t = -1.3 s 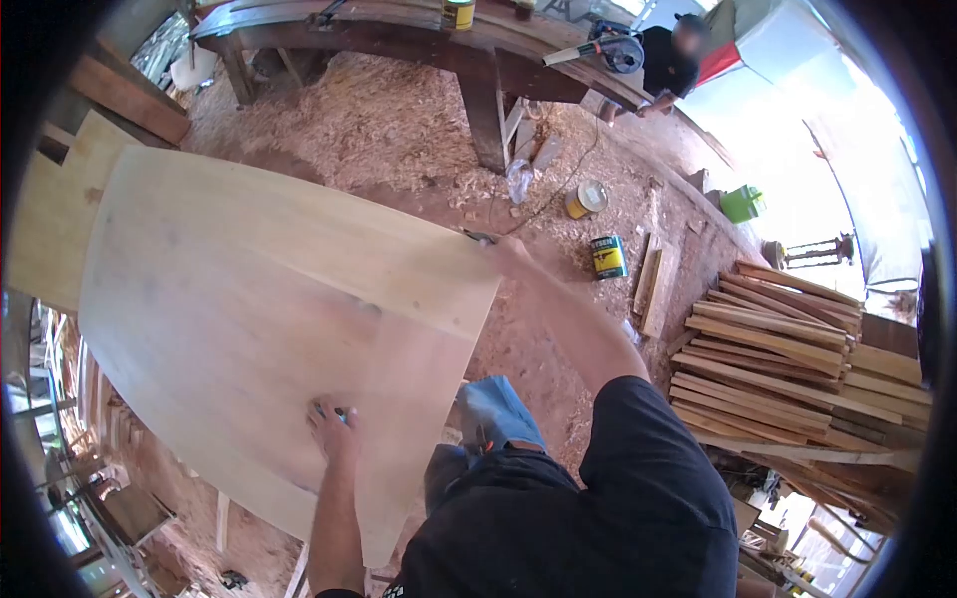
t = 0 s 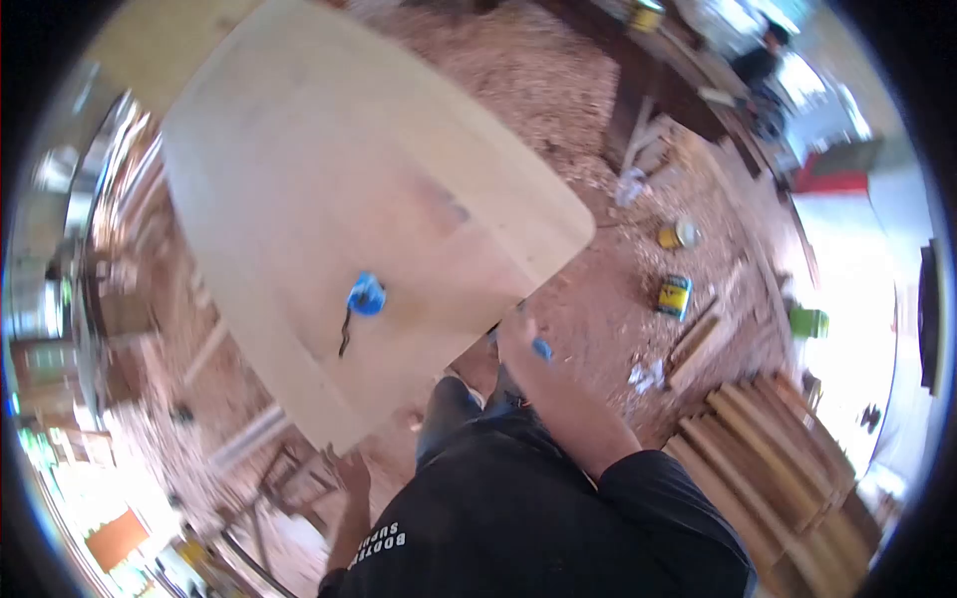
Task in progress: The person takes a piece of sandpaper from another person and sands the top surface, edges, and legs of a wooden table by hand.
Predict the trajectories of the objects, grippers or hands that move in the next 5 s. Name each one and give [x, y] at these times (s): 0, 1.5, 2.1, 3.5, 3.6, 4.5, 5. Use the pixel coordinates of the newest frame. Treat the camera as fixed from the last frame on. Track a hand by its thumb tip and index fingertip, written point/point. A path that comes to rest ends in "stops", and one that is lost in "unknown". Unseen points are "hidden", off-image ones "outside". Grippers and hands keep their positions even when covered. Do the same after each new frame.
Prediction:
dark sandpaper piece: [501, 321] [502, 322] [357, 442] [335, 449] [332, 460] [325, 447] [313, 446]
left hand: [355, 452]/[327, 443] [411, 530]/[416, 530] [402, 554]/[405, 553] [482, 535]/[490, 531] [477, 538]/[486, 533] [480, 531]/[487, 526] [475, 531]/[484, 525]
right hand: [519, 302]/[522, 301] [481, 304]/[486, 298] [342, 427]/[345, 416] [341, 449]/[345, 446] [339, 462]/[343, 459] [337, 448]/[338, 446] [317, 447]/[321, 446]

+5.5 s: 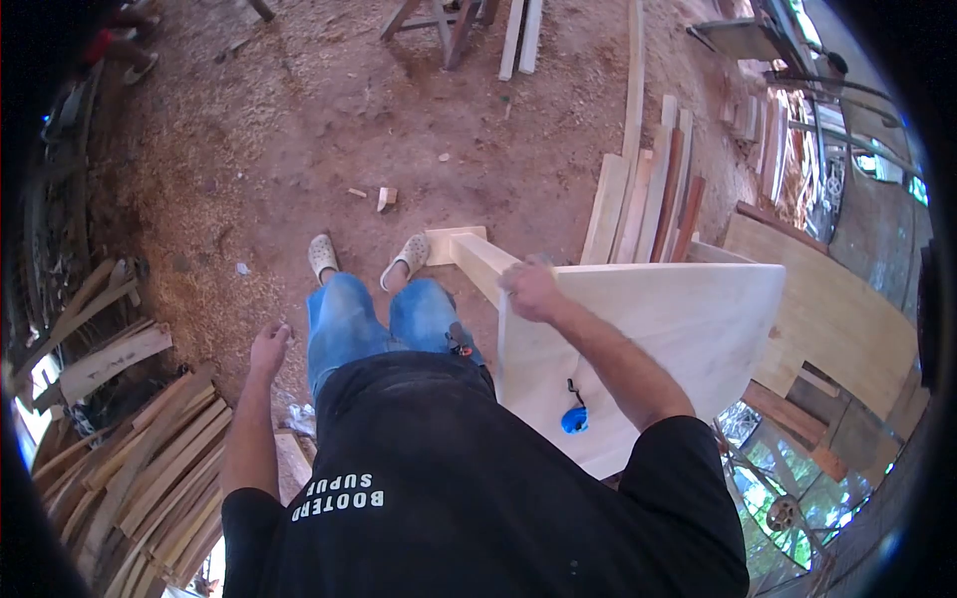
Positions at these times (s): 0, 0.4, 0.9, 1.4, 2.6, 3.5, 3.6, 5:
dark sandpaper piece: [528, 268] [544, 271] [505, 285] [517, 276] [546, 273] [614, 268] [562, 267] [700, 266]
left hand: [284, 327]/[282, 328] [283, 325]/[280, 326] [281, 323]/[278, 325] [281, 325]/[278, 327] [288, 324]/[285, 325] [293, 229]/[285, 232] [298, 209]/[289, 211] [550, 78]/[536, 80]
right hand: [514, 296]/[509, 290] [543, 288]/[527, 276] [499, 305]/[489, 294] [508, 307]/[501, 298] [549, 285]/[540, 271] [607, 273]/[605, 276] [567, 277]/[565, 278] [696, 273]/[693, 273]

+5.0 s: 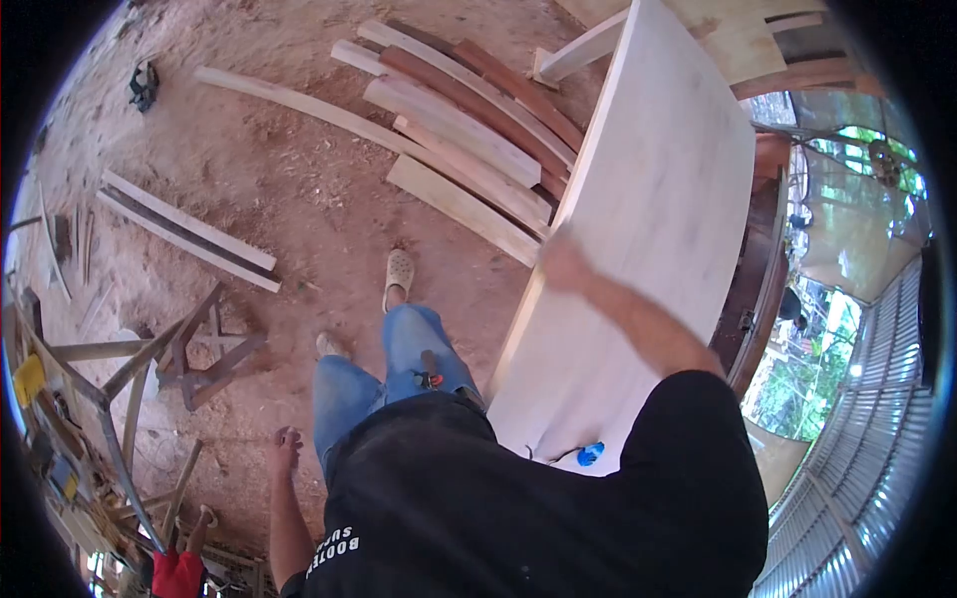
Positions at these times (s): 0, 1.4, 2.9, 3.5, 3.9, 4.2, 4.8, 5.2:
dark sandpaper piece: [552, 248] [548, 274] [615, 162] [514, 406] [576, 309] [493, 471] [528, 460] [611, 287]
left hand: [290, 427]/[292, 427] [289, 379]/[289, 381] [355, 108]/[348, 108] [473, 80]/[469, 79] [592, 167]/[609, 149] [599, 199]/[623, 176] [588, 194]/[623, 166] [587, 194]/[614, 165]
right hand: [554, 275]/[555, 267] [546, 301]/[541, 294] [597, 148]/[618, 149] [518, 381]/[530, 402] [563, 295]/[588, 301] [506, 450]/[515, 466] [532, 437]/[543, 449] [601, 273]/[618, 289]

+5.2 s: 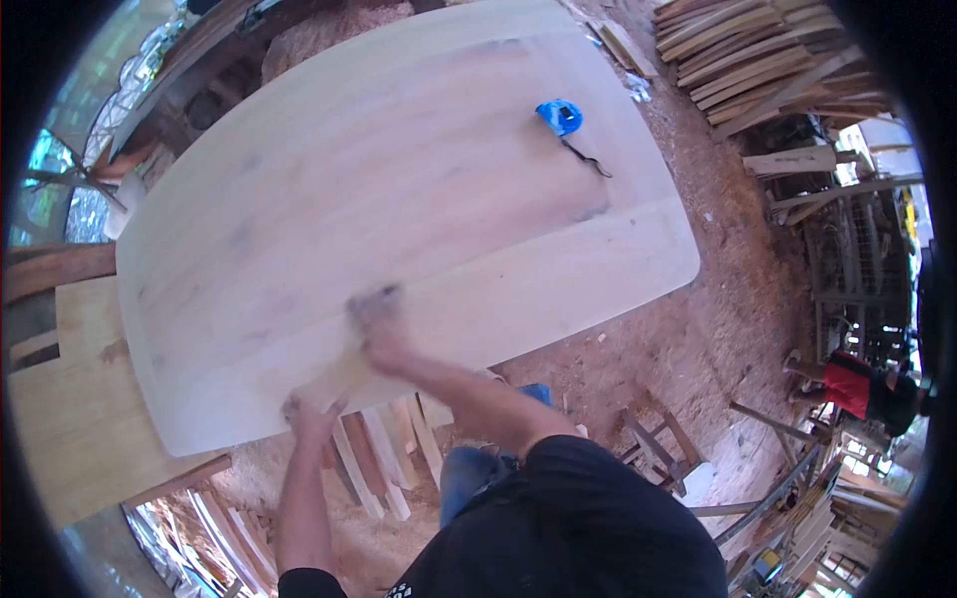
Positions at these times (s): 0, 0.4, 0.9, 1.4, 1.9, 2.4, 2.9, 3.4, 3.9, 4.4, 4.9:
dark sandpaper piece: [375, 308] [664, 260] [673, 272] [459, 334] [421, 352] [229, 446] [321, 410] [286, 412] [240, 402] [372, 330] [390, 484]
left hand: [343, 405]/[296, 394] [343, 406]/[295, 394] [341, 407]/[301, 391] [330, 412]/[289, 403] [432, 570]/[436, 572] [475, 583]/[481, 581] [468, 566]/[475, 562] [454, 573]/[460, 571] [454, 570]/[459, 567] [431, 566]/[436, 565] [361, 562]/[361, 558]
right hand: [377, 336]/[369, 299] [629, 266]/[641, 241] [637, 279]/[651, 256] [463, 354]/[439, 333] [417, 364]/[406, 339] [240, 462]/[226, 448] [332, 426]/[309, 412] [298, 429]/[277, 416] [251, 424]/[231, 406] [375, 350]/[355, 330] [398, 470]/[385, 466]

